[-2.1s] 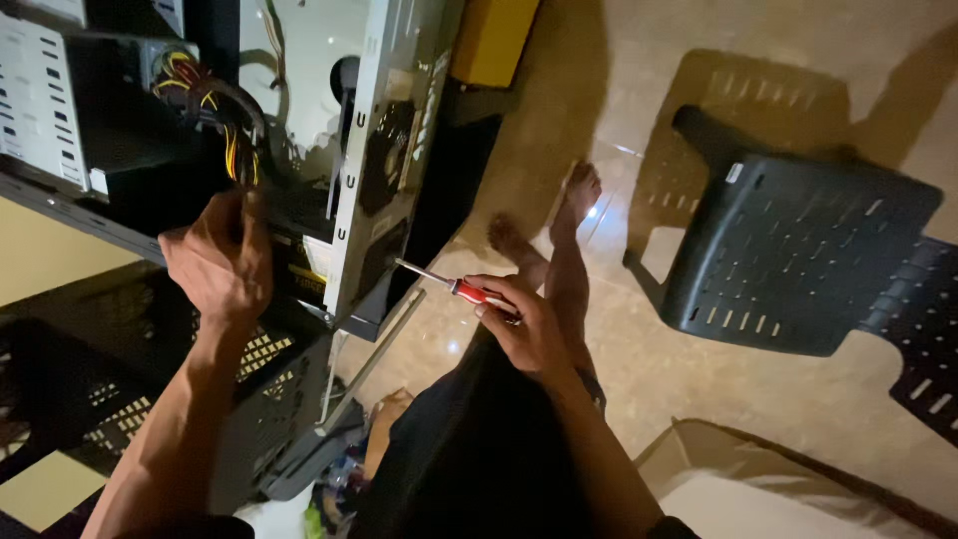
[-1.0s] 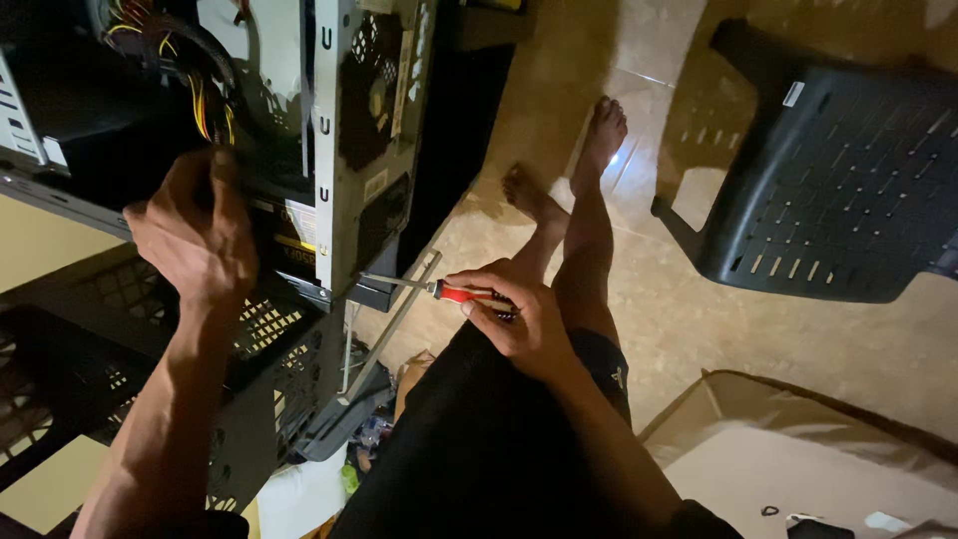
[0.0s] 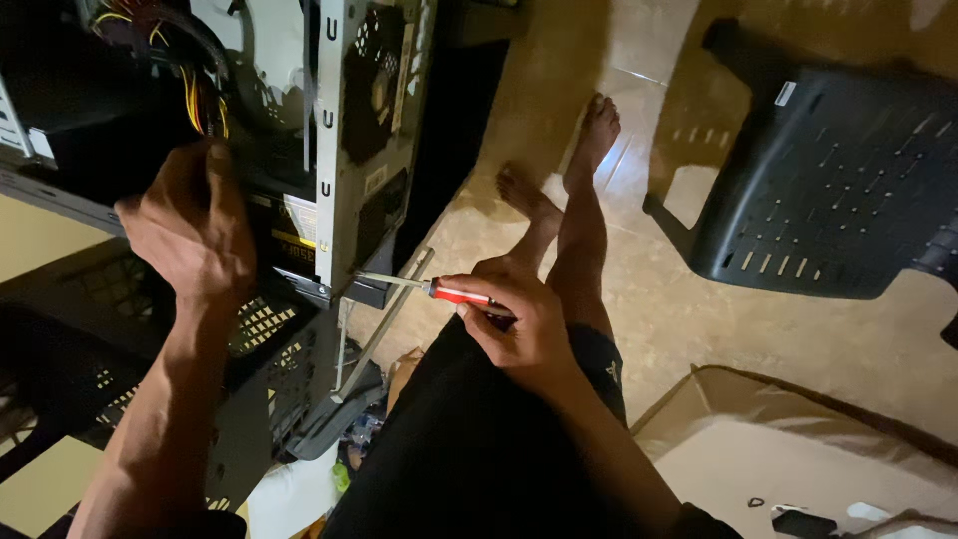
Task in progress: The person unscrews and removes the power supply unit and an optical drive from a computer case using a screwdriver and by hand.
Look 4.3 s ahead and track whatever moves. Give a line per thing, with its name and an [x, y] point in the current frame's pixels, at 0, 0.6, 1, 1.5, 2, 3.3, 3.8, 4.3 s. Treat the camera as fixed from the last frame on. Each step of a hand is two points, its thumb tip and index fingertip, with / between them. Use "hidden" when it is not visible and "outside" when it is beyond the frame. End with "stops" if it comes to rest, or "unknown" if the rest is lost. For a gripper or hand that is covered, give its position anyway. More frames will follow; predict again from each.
red-handled screwdriver: [440, 290] [437, 301] [433, 302] [426, 308] [435, 302] [425, 301] [422, 307] [505, 302]
left hand: [218, 146]/[230, 150] [213, 145]/[231, 161] [142, 265]/[152, 262] [369, 289]/[381, 265] [367, 286]/[378, 266] [364, 279]/[371, 260] [362, 282]/[369, 265] [384, 281]/[396, 273]
right hand: [465, 303]/[445, 281] [468, 296]/[467, 306] [468, 298]/[468, 303] [459, 306]/[466, 300] [466, 301]/[471, 296] [447, 313]/[463, 288] [448, 325]/[457, 309] [527, 328]/[540, 299]

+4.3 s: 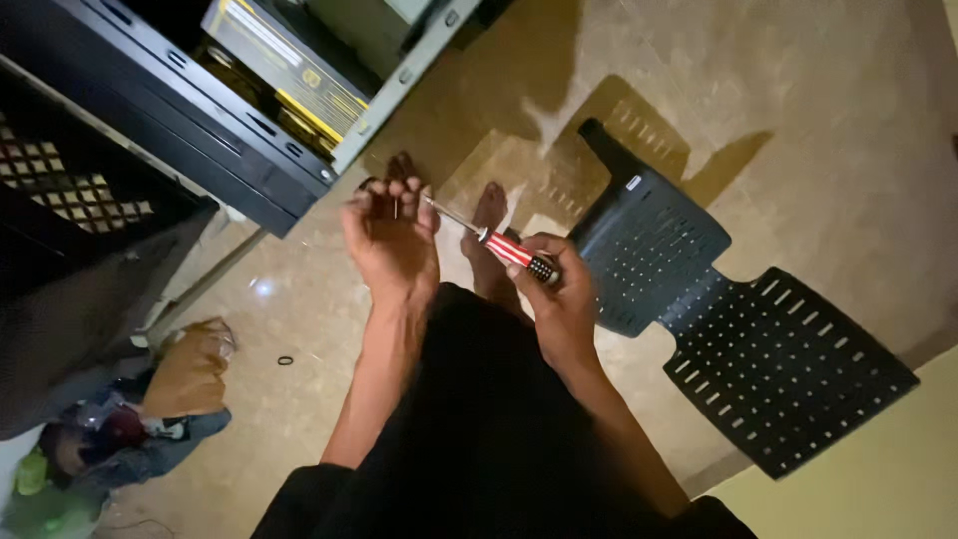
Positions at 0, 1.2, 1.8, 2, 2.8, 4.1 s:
red-handled screwdriver: [495, 243] [417, 207] [417, 208] [416, 210] [421, 205] [424, 198]
left hand: [368, 194]/[380, 191] [361, 179]/[363, 160] [363, 167]/[362, 159] stops
right hand: [511, 266]/[525, 247] [444, 222]/[438, 214] [441, 224]/[437, 213] [446, 222]/[432, 221] [423, 221]/[440, 216] [460, 193]/[449, 203]

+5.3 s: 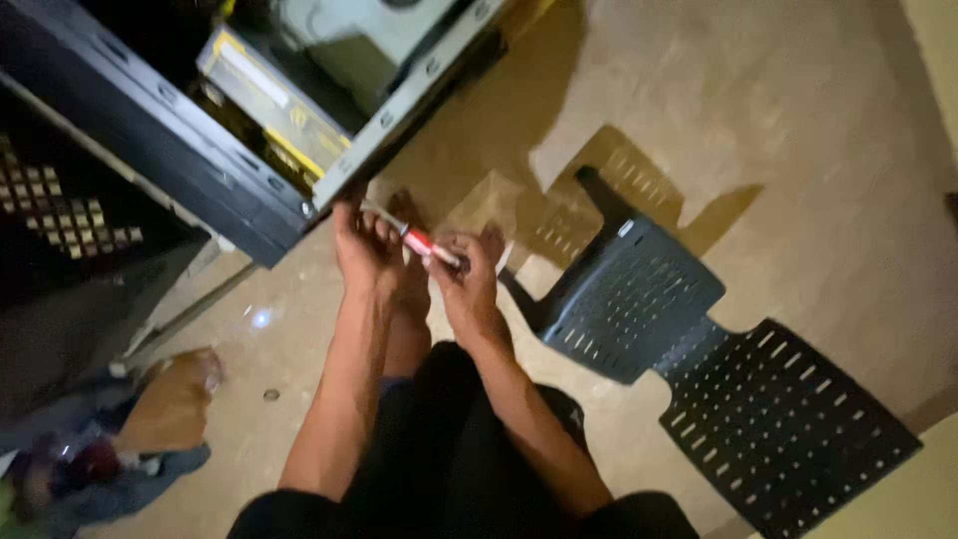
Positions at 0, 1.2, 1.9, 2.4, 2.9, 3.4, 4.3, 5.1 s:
red-handled screwdriver: [413, 237] [415, 233] [410, 245] [410, 243] [410, 249] [428, 244] [551, 289] outside
left hand: [360, 195]/[358, 213] [365, 203]/[355, 220] [366, 216]/[365, 229] [363, 208]/[358, 222] [348, 200]/[349, 219] [366, 211]/[359, 224] [369, 294]/[377, 295] outside
right hand: [429, 256]/[444, 243] [432, 244]/[437, 230] [433, 256]/[432, 250] [442, 243]/[438, 242] [434, 248]/[425, 259] [452, 253]/[448, 259] [531, 323]/[529, 291] outside

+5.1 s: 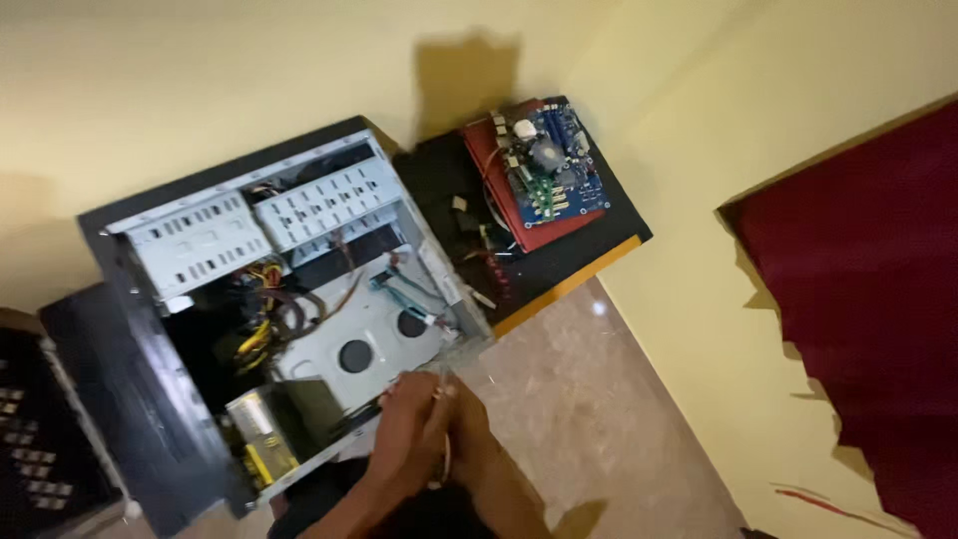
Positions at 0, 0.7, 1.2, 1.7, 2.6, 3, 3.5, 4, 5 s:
red-handled screwdriver: [443, 412] [287, 476] [184, 488] outside [291, 510] outside outside [122, 465] [272, 444]
power supply unit with cables: [280, 427] [280, 427] [280, 427] [280, 427] [266, 423] [267, 411] [269, 342] [541, 139] [479, 136]
left hand: [449, 385]/[437, 415] [259, 462]/[312, 473] [221, 462]/[211, 467] [219, 511]/[227, 505] [304, 495]/[306, 497] [270, 522]/[268, 508] outside/[152, 525] [178, 450]/[149, 439] [307, 426]/[284, 414]
right hand: [434, 380]/[399, 379] [511, 266]/[508, 264] [483, 283]/[480, 281] [307, 397]/[287, 377] [265, 485]/[215, 394] [291, 462]/[216, 375] [281, 362]/[257, 257] [683, 159]/[596, 83] [464, 101]/[477, 112]

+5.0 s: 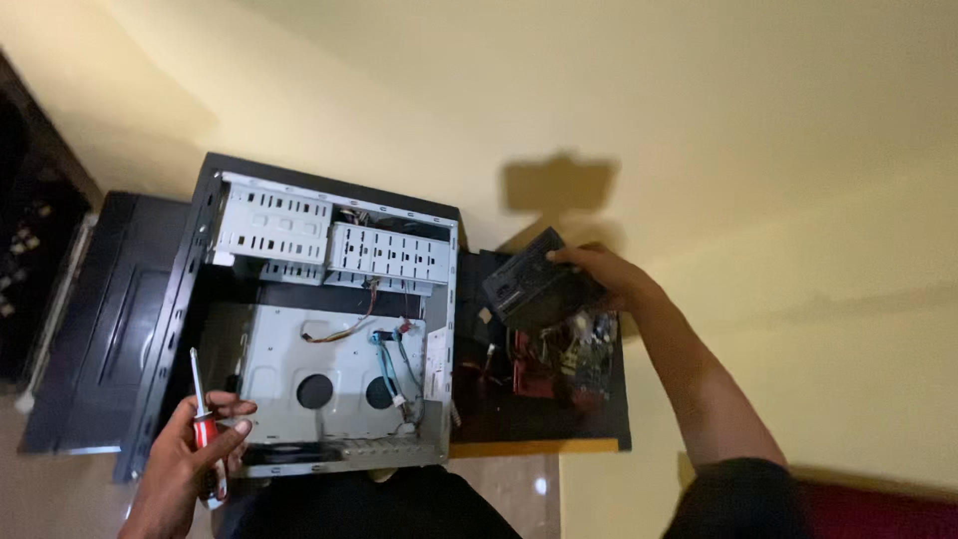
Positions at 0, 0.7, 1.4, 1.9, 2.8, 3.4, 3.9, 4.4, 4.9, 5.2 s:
red-handled screwdriver: [204, 424] [197, 536] [197, 454] [201, 433] [459, 400] stops
power supply unit with cables: [542, 281] [493, 303] stops
bunch of blue SATA cables: [391, 362] [391, 362] [391, 362] [391, 362] [391, 362] [391, 362] [391, 362] [391, 362] [387, 394] [399, 367]
left hand: [244, 427]/[233, 402] [233, 511]/[220, 495] [212, 433]/[217, 421] [192, 422]/[212, 395] [268, 445]/[281, 428] [161, 405]/[141, 359] [158, 405]/[132, 358] [329, 366]/[333, 336] [381, 382]/[386, 376] [375, 362]/[372, 349]
right hand: [549, 254]/[551, 264] [467, 264]/[493, 274] [476, 262]/[507, 269] [431, 349]/[425, 333] [438, 403]/[466, 397] [440, 402]/[449, 396] [439, 403]/[449, 397] [442, 406]/[453, 392] [439, 409]/[452, 391] [435, 399]/[452, 382]

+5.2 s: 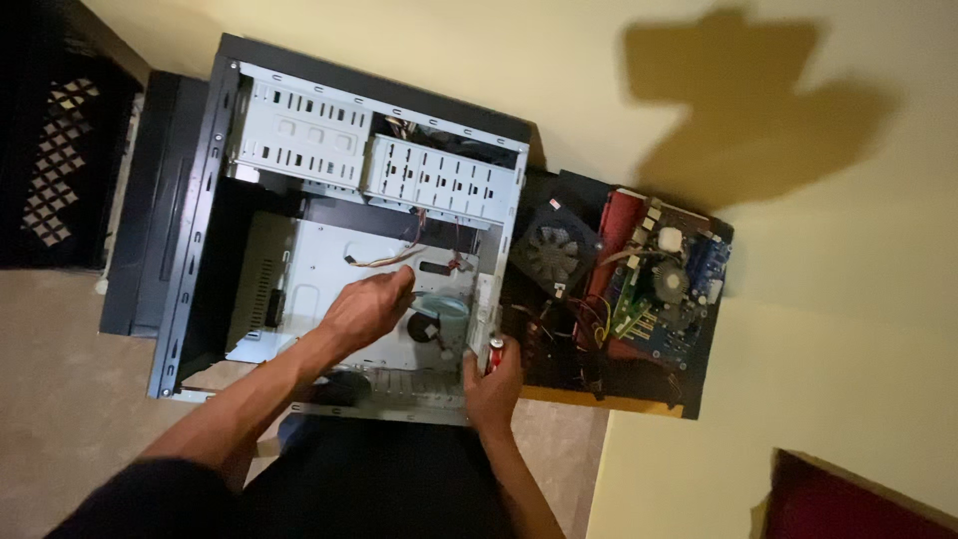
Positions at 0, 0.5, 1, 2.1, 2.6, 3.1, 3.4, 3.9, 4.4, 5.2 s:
red-handled screwdriver: [495, 352] [646, 348] [681, 324] [423, 353] [421, 319] [409, 353] [431, 414] [297, 518] [308, 509] [269, 488]
bunch of blue SATA cables: [437, 308] [580, 342] [632, 281] [628, 276] [628, 276] [628, 276] hidden hidden hidden hidden
left hand: [409, 302]/[407, 288] [469, 333]/[480, 311] [426, 339]/[433, 327] [390, 385]/[394, 388] [260, 421]/[252, 417] [305, 412]/[295, 380] [325, 413]/[347, 385] [320, 426]/[334, 413] [306, 398]/[322, 379] [284, 417]/[299, 394]
right hand: [469, 354]/[491, 338] [614, 327]/[603, 364] [665, 322]/[650, 335] [417, 377]/[417, 360] [428, 333]/[414, 317] [401, 362]/[407, 349] [434, 427]/[433, 406] [284, 535]/[309, 514] [301, 522]/[315, 501] [266, 497]/[281, 478]

